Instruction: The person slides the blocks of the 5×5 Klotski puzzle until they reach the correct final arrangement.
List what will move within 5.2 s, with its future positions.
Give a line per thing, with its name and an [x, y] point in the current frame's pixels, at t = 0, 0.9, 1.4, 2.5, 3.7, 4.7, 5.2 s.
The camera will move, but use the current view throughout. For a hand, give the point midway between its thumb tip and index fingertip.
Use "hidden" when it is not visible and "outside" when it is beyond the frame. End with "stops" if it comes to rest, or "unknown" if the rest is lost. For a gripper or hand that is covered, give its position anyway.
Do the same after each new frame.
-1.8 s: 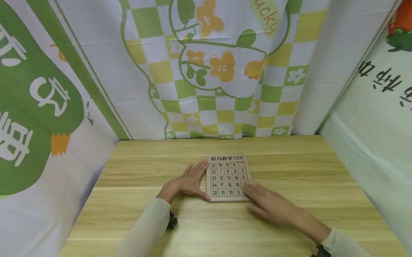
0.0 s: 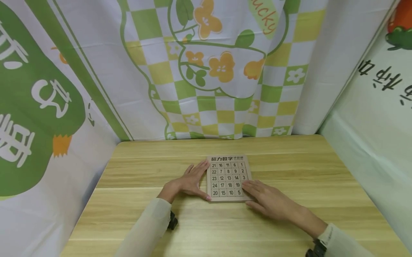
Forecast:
wooden tile numbered 20: [215, 193] [215, 193] [216, 193] [223, 193] stops

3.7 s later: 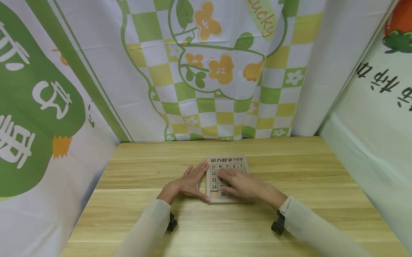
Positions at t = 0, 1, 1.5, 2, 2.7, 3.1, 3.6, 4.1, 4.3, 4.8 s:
right hand: [221, 179] [216, 175] [217, 184] [218, 184] [227, 178] [238, 174] [245, 173] [240, 173] [236, 173] [236, 173]

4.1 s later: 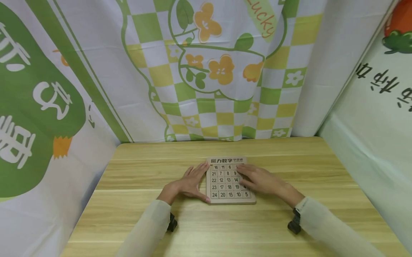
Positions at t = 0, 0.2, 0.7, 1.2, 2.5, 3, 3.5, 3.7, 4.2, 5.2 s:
right hand: [240, 174] [236, 174] [236, 174] [240, 177] [251, 202] [248, 193] [246, 194] [242, 195] [232, 199] [223, 204]

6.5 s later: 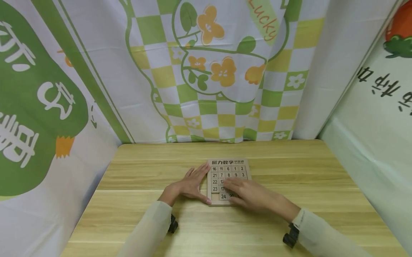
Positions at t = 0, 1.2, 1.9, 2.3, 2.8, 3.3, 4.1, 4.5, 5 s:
right hand: [228, 190] [218, 179] [220, 186] [222, 186] [233, 182] [244, 177] [238, 176] [237, 177] [243, 178]

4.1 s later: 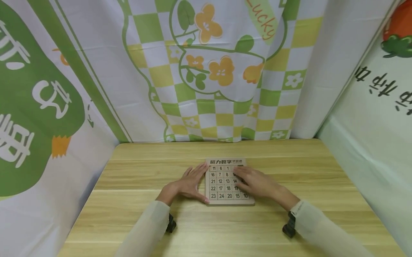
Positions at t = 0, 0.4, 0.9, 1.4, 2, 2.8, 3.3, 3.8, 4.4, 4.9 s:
right hand: [237, 176] [235, 176] [241, 178] [244, 179] [239, 177] [247, 193] [249, 205] [247, 198] [243, 195] [232, 200]

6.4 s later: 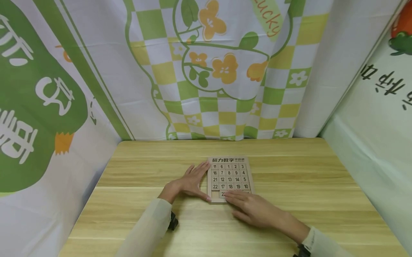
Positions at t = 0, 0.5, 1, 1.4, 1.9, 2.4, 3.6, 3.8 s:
right hand: [231, 204] [231, 200] [228, 188] [222, 179] [219, 176] [218, 182] [238, 178] [242, 175]

